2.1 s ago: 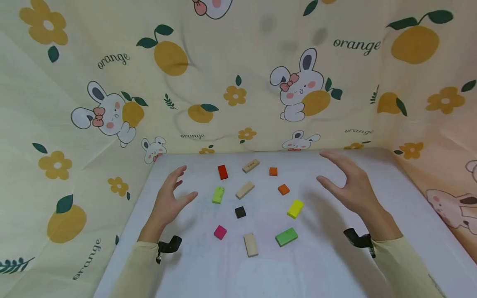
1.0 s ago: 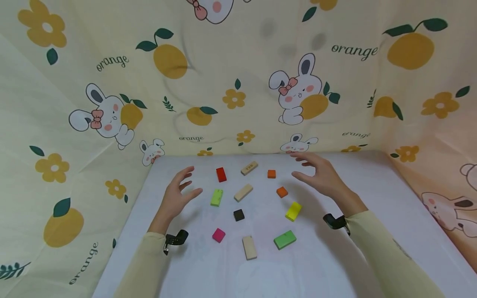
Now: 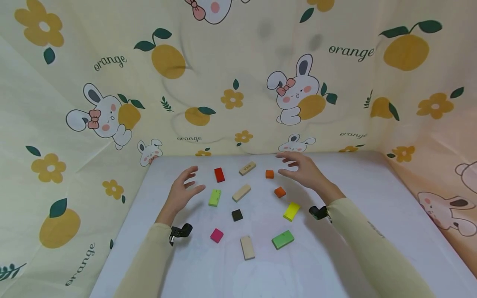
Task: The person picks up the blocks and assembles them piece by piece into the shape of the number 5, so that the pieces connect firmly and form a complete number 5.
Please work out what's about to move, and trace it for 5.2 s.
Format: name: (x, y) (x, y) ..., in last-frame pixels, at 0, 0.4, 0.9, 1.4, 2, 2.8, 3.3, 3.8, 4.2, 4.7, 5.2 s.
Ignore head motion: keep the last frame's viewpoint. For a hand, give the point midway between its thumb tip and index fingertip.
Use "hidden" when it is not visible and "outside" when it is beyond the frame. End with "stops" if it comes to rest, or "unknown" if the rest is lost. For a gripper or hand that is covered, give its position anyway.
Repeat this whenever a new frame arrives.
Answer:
red rectangular block: (219, 175) (219, 175) (219, 175) (219, 175) (219, 175) (219, 174) (219, 173) (220, 174) (220, 174) (230, 171) (237, 172)
left hand: (206, 176) (207, 175) (211, 173) (215, 171) (218, 171) (223, 173) (226, 173) (226, 173) (227, 173) (237, 171) (245, 172)
right hand: (282, 164) (275, 164) (270, 164) (264, 163) (258, 164) (255, 166) (254, 167) (253, 168) (256, 168) stops

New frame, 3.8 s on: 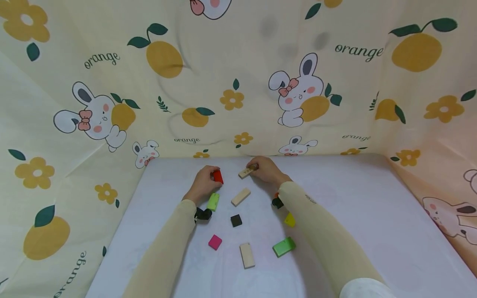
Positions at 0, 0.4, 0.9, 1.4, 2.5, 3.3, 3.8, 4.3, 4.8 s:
red rectangular block: (218, 177) (219, 177) (229, 174) (236, 175) (237, 177) (239, 178) hidden hidden hidden
left hand: (224, 176) (226, 176) (236, 174) (244, 175) (245, 176) (245, 173) (252, 176) stops
right hand: (253, 170) (255, 171) (257, 167) (258, 169) (256, 173) (263, 163) (272, 173) (272, 177) (268, 171)

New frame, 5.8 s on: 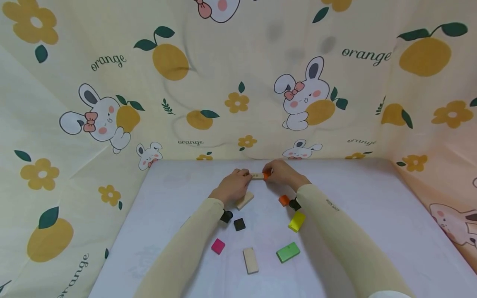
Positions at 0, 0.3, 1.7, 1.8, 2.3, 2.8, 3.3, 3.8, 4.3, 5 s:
light green rectangular block: (218, 203) (218, 203) (218, 203) (218, 203) (218, 203) (216, 205) (217, 205) (220, 200) (230, 197) (240, 196)
left hand: (255, 180) (255, 180) (243, 166) (236, 169) (221, 199) (223, 205) (224, 206) (227, 201) (237, 196) (246, 196)
right hand: (269, 177) (268, 177) (268, 165) (266, 165) (256, 175) (252, 179) stops

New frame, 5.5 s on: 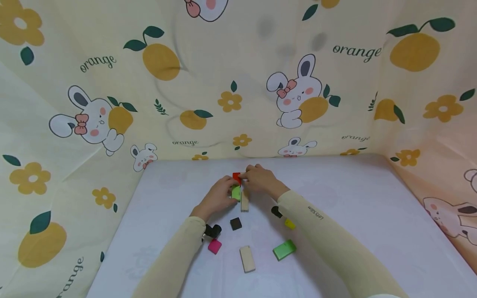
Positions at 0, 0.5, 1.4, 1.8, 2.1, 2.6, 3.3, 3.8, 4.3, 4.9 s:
right hand: (246, 180) (246, 180) (248, 179) (247, 179) (247, 179) (253, 179) (250, 198) (250, 200) (253, 202) (255, 199)

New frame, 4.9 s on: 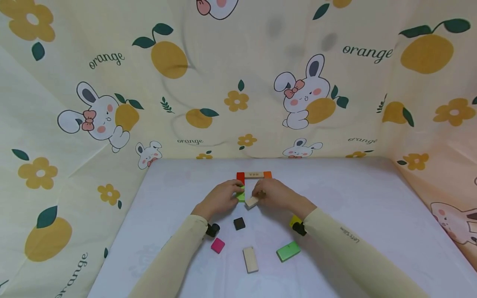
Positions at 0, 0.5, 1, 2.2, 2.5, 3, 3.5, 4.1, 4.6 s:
small orange square block: (284, 201) (284, 201) (284, 201) (284, 201) (284, 201) (284, 201) (284, 199) (281, 195) (273, 194)
left hand: (245, 196) (245, 195) (245, 196) (249, 193) (251, 190) (260, 207) stops
right hand: (259, 200) (261, 194) (260, 197) (258, 196) (263, 187) (285, 188) (286, 199) (284, 196) (275, 195)

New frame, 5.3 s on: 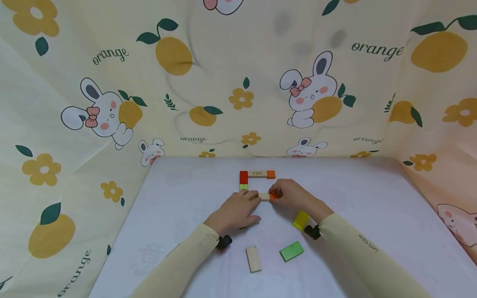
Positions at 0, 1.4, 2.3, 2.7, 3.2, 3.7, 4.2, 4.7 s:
yellow rectangular block: (301, 220) (301, 220) (302, 218) (302, 216) (291, 208) (279, 207) (275, 210) (275, 210)
right hand: (274, 197) (300, 194) (304, 219) (303, 218) (291, 209) (280, 208) (276, 211) (276, 210)

